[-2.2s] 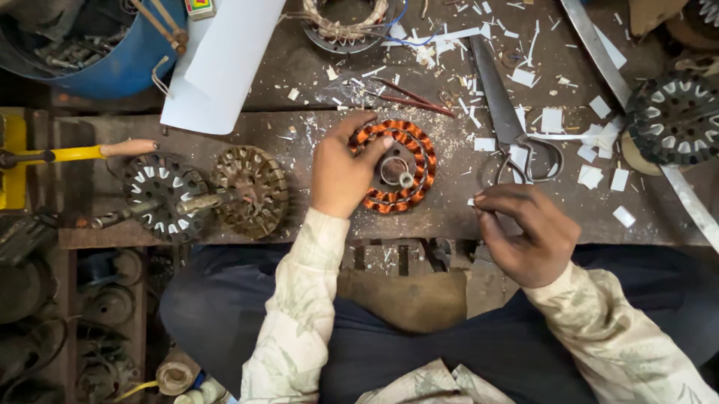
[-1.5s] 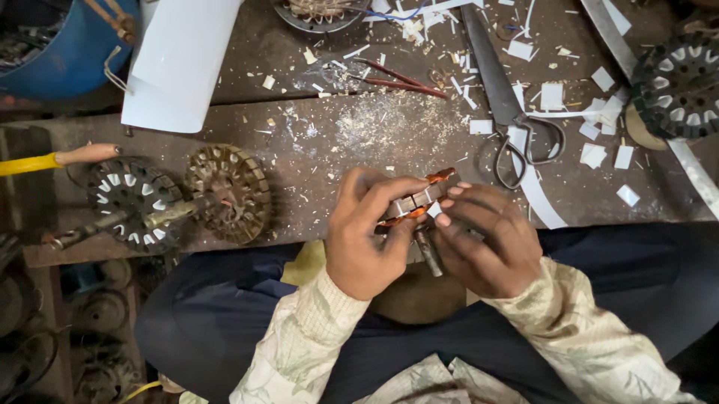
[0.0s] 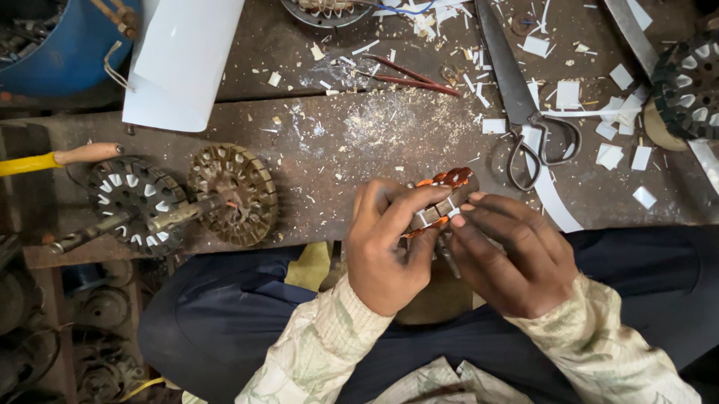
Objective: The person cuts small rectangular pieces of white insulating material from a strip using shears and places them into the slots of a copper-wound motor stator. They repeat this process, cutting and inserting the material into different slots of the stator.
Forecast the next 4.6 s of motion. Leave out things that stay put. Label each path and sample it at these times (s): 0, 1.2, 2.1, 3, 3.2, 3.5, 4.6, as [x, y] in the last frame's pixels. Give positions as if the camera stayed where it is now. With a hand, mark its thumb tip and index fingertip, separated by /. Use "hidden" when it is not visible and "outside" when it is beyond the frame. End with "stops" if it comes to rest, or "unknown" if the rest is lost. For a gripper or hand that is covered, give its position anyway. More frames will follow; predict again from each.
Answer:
copper-wound motor stator: [434, 205] [423, 205] [418, 197] [402, 212] [404, 210] [402, 211] [397, 198]
small white insulation piece: [454, 212] [439, 211] hidden hidden hidden hidden hidden
left hand: [433, 226]/[442, 188] [431, 219]/[426, 188] [417, 205]/[410, 172] [407, 228]/[416, 182] [406, 225]/[419, 180] [402, 218]/[394, 191] [393, 208]/[386, 199]
right hand: [456, 234]/[459, 216] [444, 218]/[455, 204] [442, 210]/[474, 164] [434, 218]/[438, 206] [440, 212]/[440, 205] [432, 214]/[432, 201] [416, 227]/[415, 212]

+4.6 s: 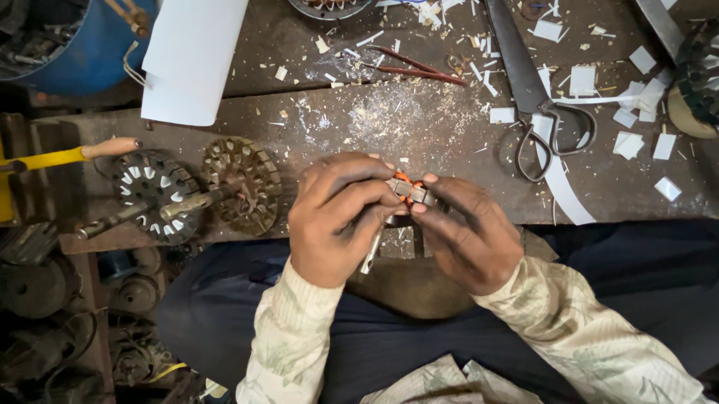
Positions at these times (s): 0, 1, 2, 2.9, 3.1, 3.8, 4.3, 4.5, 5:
copper-wound motor stator: [398, 193] [396, 182] [409, 171] [391, 150] stops
large metal shears: [530, 94] [530, 94] [530, 94] [554, 97] [703, 53] [605, 147] [590, 142] [606, 131] [558, 196]
long white insulation strip: [546, 151] [546, 151] [546, 151] [546, 151] [546, 151] [586, 125] [527, 130] [549, 132] [505, 78]
left hand: [396, 204]/[387, 194] [405, 190]/[390, 177] [392, 144]/[386, 130] [349, 140]/[348, 124] [523, 252]/[543, 231] [509, 211]/[522, 195] [516, 219]/[515, 208] [506, 224]/[514, 187] [496, 206]/[491, 153]
right hand: [421, 223]/[417, 207] [422, 201]/[423, 187] [432, 183]/[430, 152] [574, 148]/[606, 90] [676, 164]/[711, 79] [559, 195]/[576, 149] [541, 200]/[563, 141] [551, 194]/[567, 138] [559, 274]/[524, 217]

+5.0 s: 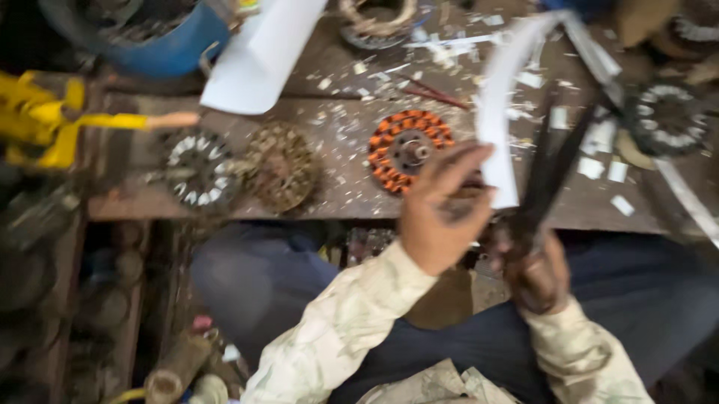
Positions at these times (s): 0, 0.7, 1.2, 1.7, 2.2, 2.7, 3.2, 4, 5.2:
large metal shears: [532, 204] [489, 240] [495, 240] [499, 235] [497, 238] [497, 245] [515, 237] [513, 229] [492, 234]
long white insulation strip: [497, 95] [489, 92] [500, 100] [515, 122] [500, 151] [505, 166] [521, 190] [521, 239] [536, 127]
left hand: [489, 193]/[487, 148] [475, 184]/[481, 134] [489, 200]/[498, 149] [500, 213]/[510, 166] [497, 188]/[499, 136] [500, 200]/[507, 150] [513, 226]/[523, 181] [524, 204]/[533, 161] [480, 112]/[482, 100]
right hand: [537, 261]/[506, 226] [469, 292]/[467, 249] [470, 286]/[473, 249] [472, 278]/[476, 257] [471, 288]/[473, 246] [464, 286]/[468, 271] [480, 279]/[480, 247] [476, 278]/[482, 269] [468, 276]/[470, 237]

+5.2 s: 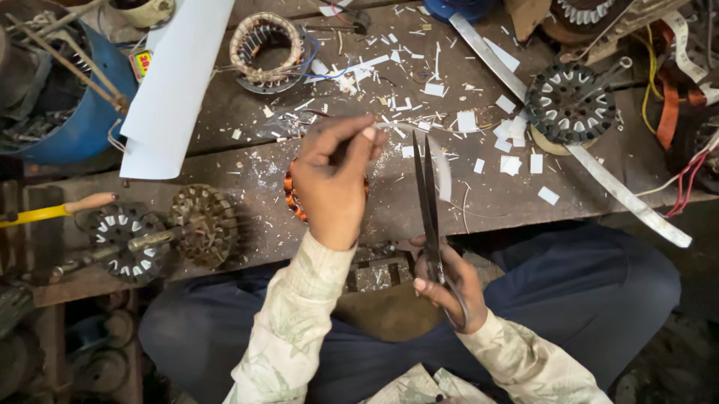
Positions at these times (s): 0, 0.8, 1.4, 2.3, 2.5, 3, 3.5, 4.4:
large metal shears: [431, 238] [438, 228] [438, 234] [438, 234] [437, 233] [437, 233] [460, 136] [426, 137]
long white insulation strip: [427, 135] [518, 140] [504, 140] [448, 148] stops
small white insulation piece: hidden hidden hidden [411, 154] [413, 156] [412, 158] [282, 172] [384, 227]
left hand: [369, 135]/[370, 122] [410, 166]/[406, 155] [408, 168]/[405, 159] [407, 160]/[401, 146] [405, 162]/[403, 152] [405, 162]/[404, 155] [273, 173]/[278, 149] [376, 236]/[374, 225]
right hand: [417, 283]/[416, 244] [423, 279]/[421, 237] [426, 280]/[423, 239] [426, 282]/[421, 238] [426, 282]/[421, 238] [423, 280]/[422, 242] [454, 173]/[489, 131] [391, 234]/[390, 213]

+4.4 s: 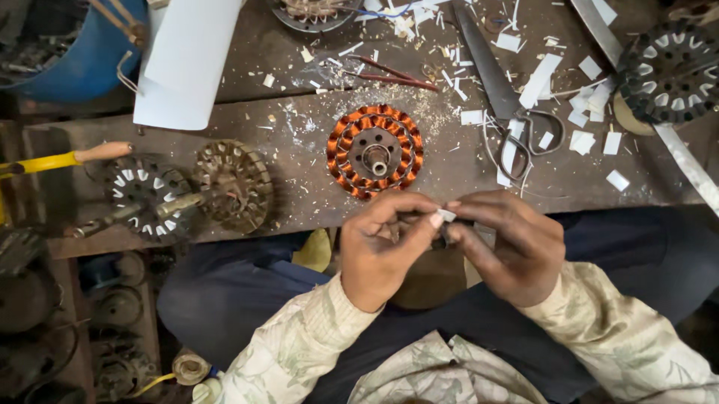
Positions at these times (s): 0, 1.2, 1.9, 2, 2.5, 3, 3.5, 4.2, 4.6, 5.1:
copper-wound motor stator: [374, 151] [374, 151] [374, 151] [374, 151] [374, 151] [374, 151] [383, 157] [431, 174] stops
small white insulation piece: [446, 214] [451, 220] [460, 222] [461, 225] [448, 228] [467, 224] [484, 171] hidden hidden hidden
left hand: [432, 222]/[431, 208] [440, 218]/[440, 212] [450, 232]/[450, 217] [447, 230]/[450, 218] [438, 225]/[433, 221] [427, 236]/[421, 223] [386, 130]/[374, 106] [434, 196]/[429, 154] [430, 181]/[419, 149] [413, 191]/[431, 178]
right hand: [456, 226]/[461, 202] [458, 238]/[463, 217] [467, 234]/[475, 222] [466, 241]/[473, 227] [461, 237]/[463, 223] [476, 233]/[484, 216] [490, 179]/[490, 160] [467, 199]/[467, 179] [468, 191]/[466, 171] [467, 197]/[471, 179]

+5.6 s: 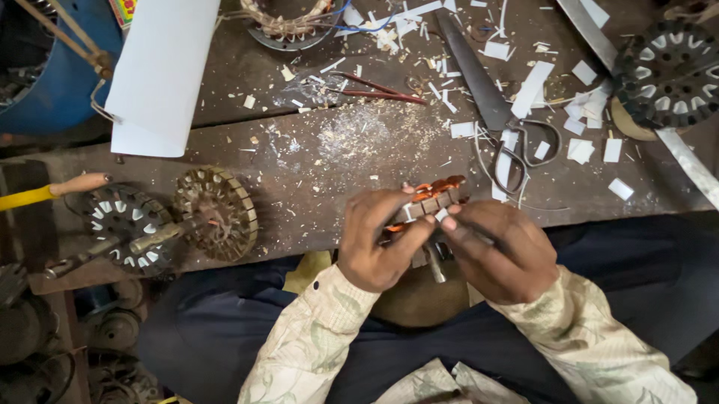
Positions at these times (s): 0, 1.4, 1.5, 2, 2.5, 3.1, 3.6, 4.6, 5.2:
small white insulation piece: [442, 214] [450, 222] [450, 221] [451, 214] [455, 212] [456, 212] [452, 208] hidden [457, 219]
left hand: [427, 223]/[429, 220] [431, 233]/[437, 222] [431, 233]/[437, 222] [433, 231]/[439, 224] [435, 229]/[444, 221] [436, 234]/[447, 222] [418, 221]/[436, 209] [431, 226]/[442, 221] [426, 222]/[429, 220]
right hand: [453, 232]/[450, 220] [456, 236]/[458, 226] [456, 236]/[458, 227] [462, 231]/[462, 217] [464, 230]/[463, 212] [475, 230]/[463, 210] [474, 230]/[459, 212] [496, 216]/[501, 206] [460, 227]/[467, 219]

